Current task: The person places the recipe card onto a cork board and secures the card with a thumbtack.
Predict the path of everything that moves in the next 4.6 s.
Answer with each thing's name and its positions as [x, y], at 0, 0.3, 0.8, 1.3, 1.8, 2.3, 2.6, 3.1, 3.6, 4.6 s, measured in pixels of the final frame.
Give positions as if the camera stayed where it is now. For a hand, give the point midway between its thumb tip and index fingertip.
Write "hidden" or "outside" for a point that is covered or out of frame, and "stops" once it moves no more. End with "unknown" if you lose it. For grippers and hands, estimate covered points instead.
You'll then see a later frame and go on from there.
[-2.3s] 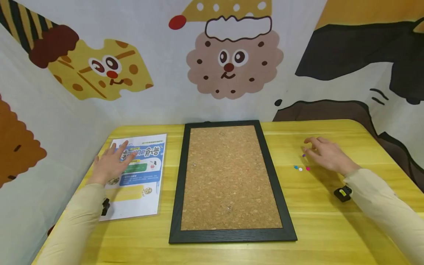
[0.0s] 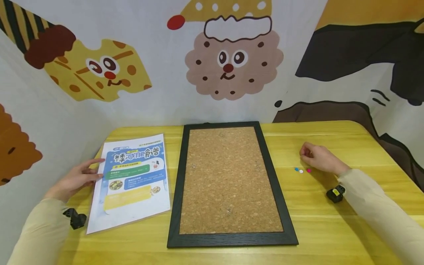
laminated recipe card: [132, 179] [129, 178] [126, 172] [124, 166] [127, 156] [129, 149] [134, 140] [158, 141] [181, 149] [216, 164]
purple thumbtack: hidden hidden hidden [297, 156] [294, 153] [290, 148] [285, 143] [282, 142] [272, 135] [255, 127]
left hand: [104, 168] [100, 164] [91, 155] [90, 143] [93, 130] [96, 121] [99, 111] [126, 113] [150, 122] [185, 142]
right hand: [303, 156] [303, 156] [303, 157] [298, 156] [295, 155] [290, 150] [284, 145] [282, 143] [272, 136] [255, 129]

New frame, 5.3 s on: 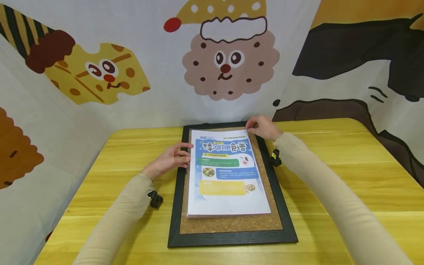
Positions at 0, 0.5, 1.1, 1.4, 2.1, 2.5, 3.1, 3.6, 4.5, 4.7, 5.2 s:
right hand: [249, 129] [248, 129] [248, 129] [246, 129] [247, 129] [247, 128] [247, 130] [247, 130] [249, 133] [253, 133] [261, 137]

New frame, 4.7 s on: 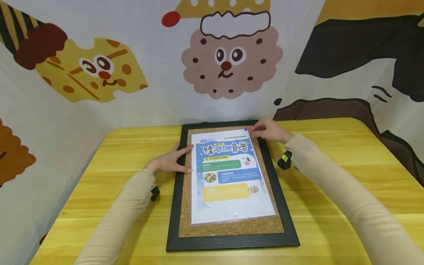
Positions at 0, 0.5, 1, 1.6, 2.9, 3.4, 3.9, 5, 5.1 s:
pink thumbtack: hidden hidden [308, 169] [308, 169] [308, 169] [308, 169] [307, 167] [296, 160] [294, 159]
right hand: [253, 133] [262, 137] [271, 145] [281, 155] [307, 164] [310, 170] [308, 168] [296, 161] [294, 160]

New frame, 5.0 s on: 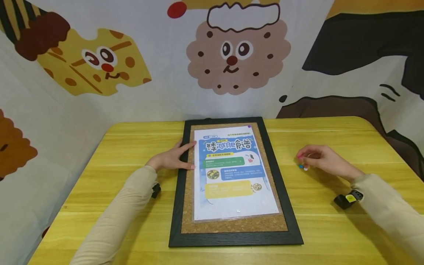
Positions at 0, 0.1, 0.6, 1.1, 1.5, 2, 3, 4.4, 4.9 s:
pink thumbtack: [301, 158] [298, 157] [284, 152] [272, 147] [264, 145] [252, 144] [235, 138] [215, 130] [204, 127]
right hand: [301, 159] [299, 158] [284, 153] [271, 149] [262, 147] [250, 147] [235, 141] [215, 133] [203, 130]

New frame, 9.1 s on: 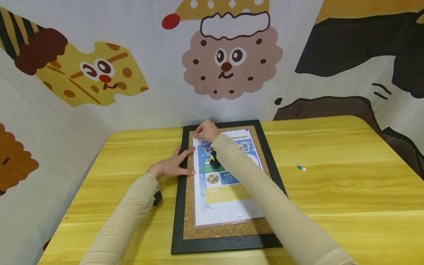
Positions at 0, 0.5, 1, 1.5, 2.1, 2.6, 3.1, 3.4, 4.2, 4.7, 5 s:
right hand: [196, 136] [195, 136] [197, 138] [210, 140] [228, 140] [244, 141] [258, 145] [264, 149] [283, 155] [293, 160] [298, 162]

